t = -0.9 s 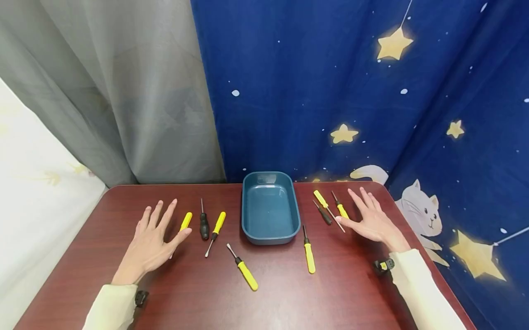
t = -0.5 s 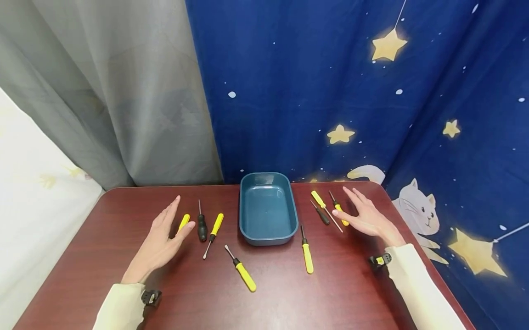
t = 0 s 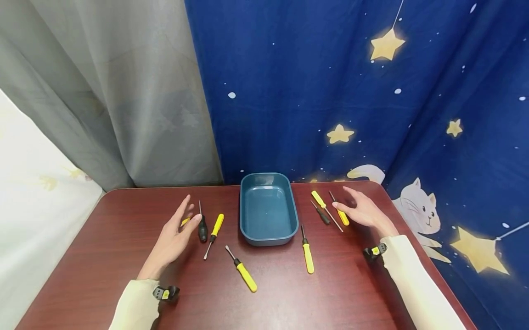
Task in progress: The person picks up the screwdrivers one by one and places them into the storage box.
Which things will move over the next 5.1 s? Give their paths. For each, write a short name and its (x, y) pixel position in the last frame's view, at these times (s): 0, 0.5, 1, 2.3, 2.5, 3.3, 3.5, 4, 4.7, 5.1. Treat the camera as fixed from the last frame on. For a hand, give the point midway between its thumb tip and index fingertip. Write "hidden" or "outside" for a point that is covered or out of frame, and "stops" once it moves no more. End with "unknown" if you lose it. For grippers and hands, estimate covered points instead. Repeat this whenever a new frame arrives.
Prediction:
short yellow and black screwdriver: (340, 210) (340, 210) (340, 210) (340, 210) (338, 210) (334, 209) (332, 207) (326, 206) (315, 203) (310, 200)
left hand: (189, 206) (205, 206) (222, 207) (237, 218) stops
right hand: (335, 196) (335, 197) (333, 199) (332, 205) (330, 206) (325, 203) (323, 202) (317, 199) (307, 196) (302, 194)

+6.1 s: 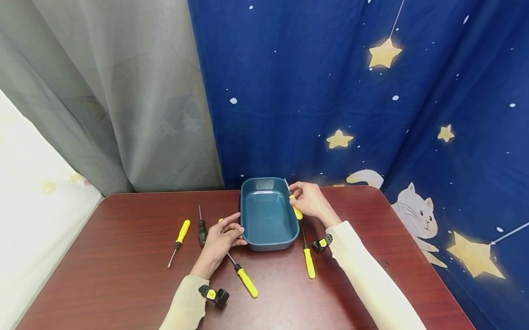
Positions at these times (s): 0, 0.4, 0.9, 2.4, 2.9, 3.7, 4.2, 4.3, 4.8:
short yellow and black screwdriver: (294, 202) (288, 202) (278, 201) (257, 210) (254, 211) (251, 214) stops
right hand: (285, 195) (279, 196) (269, 195) (249, 203) (247, 209) stops

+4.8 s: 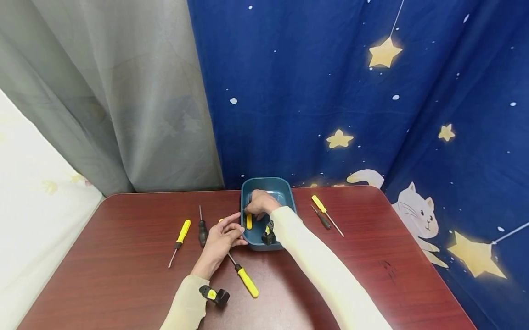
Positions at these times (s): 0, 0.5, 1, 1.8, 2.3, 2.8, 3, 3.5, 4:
right hand: (245, 213) (243, 206) (243, 205) (245, 200) (250, 196) (265, 191) (270, 189) (281, 186) (294, 184)

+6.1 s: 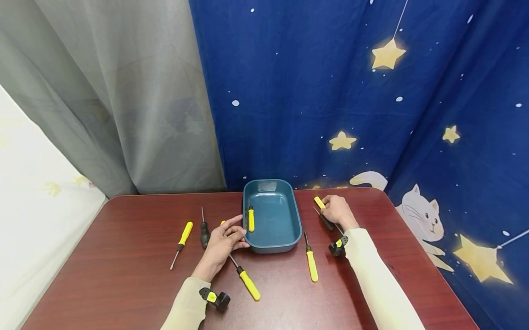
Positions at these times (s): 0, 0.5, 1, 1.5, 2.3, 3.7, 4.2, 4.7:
long-shaft yellow screwdriver: (327, 212) (326, 209) (324, 206) (321, 203) (310, 200) (286, 200) (277, 203) (272, 204)
right hand: (318, 207) (317, 204) (316, 199) (312, 195) (302, 188) (278, 187) (269, 190) (265, 191)

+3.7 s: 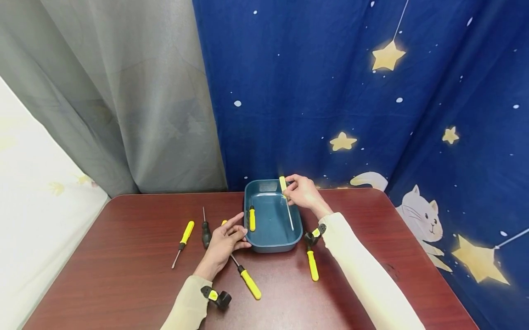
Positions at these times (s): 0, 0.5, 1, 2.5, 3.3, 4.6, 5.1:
long-shaft yellow screwdriver: (287, 200) (278, 203) (273, 203) (265, 207) (261, 210) stops
right hand: (279, 187) (270, 189) (265, 191) (259, 194) (255, 199) (253, 205) (253, 204)

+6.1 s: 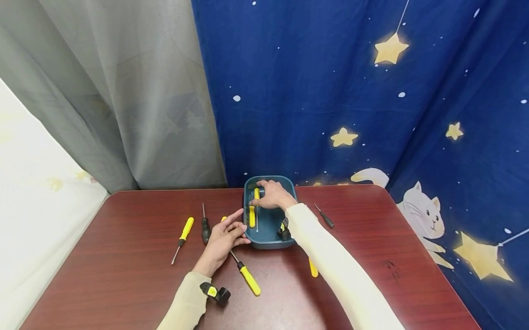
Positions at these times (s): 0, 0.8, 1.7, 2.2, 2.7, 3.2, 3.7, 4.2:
right hand: (249, 193) (246, 196) (268, 185) (281, 187) (296, 191) (309, 197) (316, 207) (318, 215)

